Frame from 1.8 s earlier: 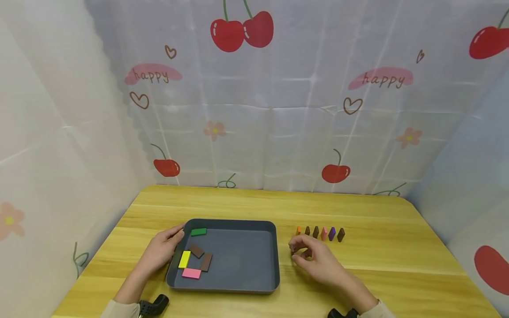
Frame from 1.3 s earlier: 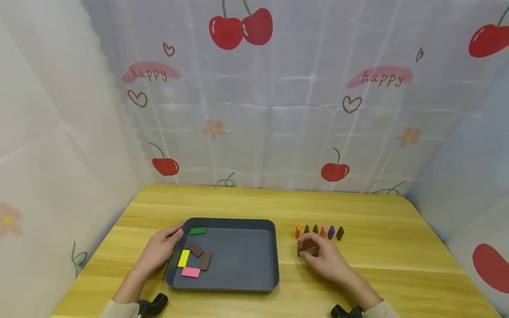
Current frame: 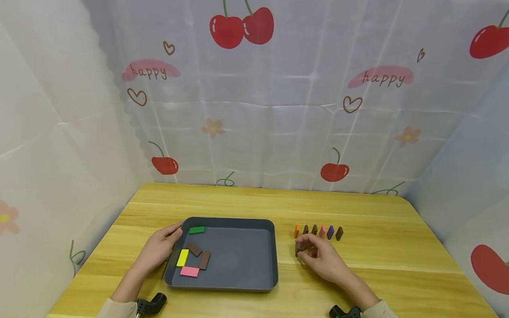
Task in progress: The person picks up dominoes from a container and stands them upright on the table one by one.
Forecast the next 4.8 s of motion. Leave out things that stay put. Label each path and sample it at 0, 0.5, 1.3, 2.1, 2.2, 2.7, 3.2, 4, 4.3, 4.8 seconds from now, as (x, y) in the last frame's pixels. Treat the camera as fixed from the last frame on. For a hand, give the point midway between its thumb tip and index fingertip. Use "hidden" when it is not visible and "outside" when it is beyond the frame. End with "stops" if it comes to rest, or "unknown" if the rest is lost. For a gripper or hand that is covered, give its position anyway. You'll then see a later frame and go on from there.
brown domino: (204, 260) (204, 260) (204, 260) (204, 260) (204, 260) (204, 260) (206, 260) (209, 256) (210, 254) (226, 240)
right hand: (299, 249) (297, 243) (250, 239) (220, 236) (217, 238) (207, 255) (206, 263) (209, 260) (211, 257) (225, 245)

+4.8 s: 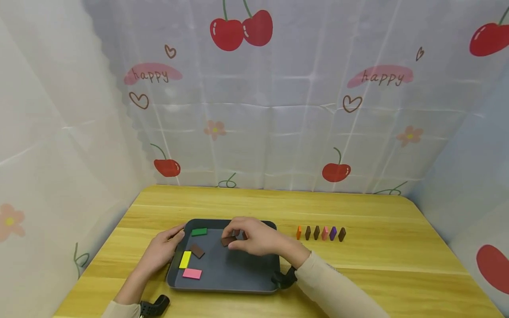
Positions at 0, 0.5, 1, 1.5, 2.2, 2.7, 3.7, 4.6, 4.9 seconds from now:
brown domino: (228, 240) (253, 239) (287, 241) (307, 244) (310, 250) stops
right hand: (227, 245) (249, 242) (284, 242) (305, 242) (310, 249) (311, 249) (299, 239) (243, 240) (233, 244)

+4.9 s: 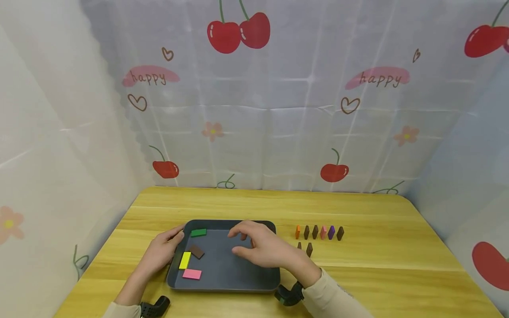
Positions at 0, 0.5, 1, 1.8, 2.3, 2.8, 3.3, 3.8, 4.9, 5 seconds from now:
brown domino: (197, 252) (197, 252) (197, 252) (197, 252) (196, 249) (198, 247) (204, 244) (219, 252) (277, 254) (282, 254)
right hand: (232, 245) (220, 242) (212, 239) (195, 249) (195, 250) (197, 248) (205, 246) (216, 256) (277, 258) (282, 256)

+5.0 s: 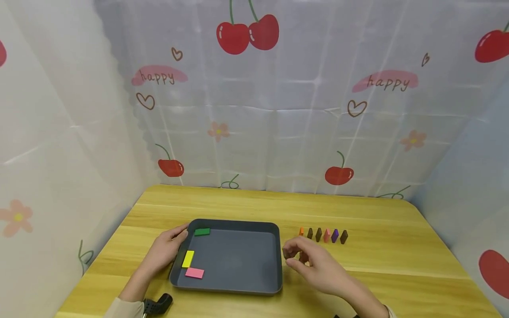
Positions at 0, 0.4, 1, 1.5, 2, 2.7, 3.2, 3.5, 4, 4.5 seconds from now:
brown domino: (286, 255) (313, 243) (322, 247) (321, 250) stops
right hand: (286, 257) (310, 245) (324, 246) (323, 248) (323, 249) (322, 251) (323, 241) (312, 236) (274, 236) (246, 235)

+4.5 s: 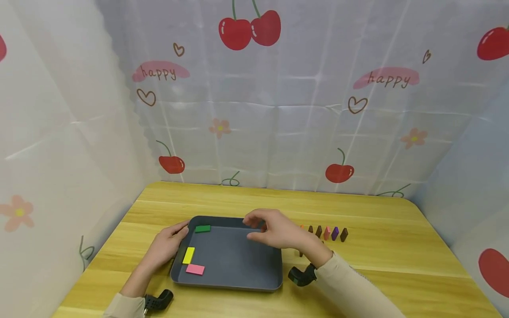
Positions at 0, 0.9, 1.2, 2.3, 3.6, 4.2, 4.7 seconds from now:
green domino: (203, 229) (203, 229) (203, 229) (206, 239) (211, 231) (228, 242) (257, 247)
right hand: (247, 231) (212, 233) (206, 234) (206, 240) (209, 235) (227, 243) (255, 249)

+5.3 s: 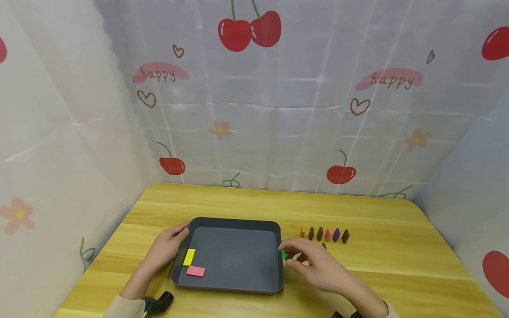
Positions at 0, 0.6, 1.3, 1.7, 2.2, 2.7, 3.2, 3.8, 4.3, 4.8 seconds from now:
green domino: (284, 254) (321, 250) (334, 246) (330, 251) stops
right hand: (283, 257) (319, 251) (334, 245) (331, 250) (330, 251) (330, 252) (329, 251) (323, 247) (289, 243) (256, 243)

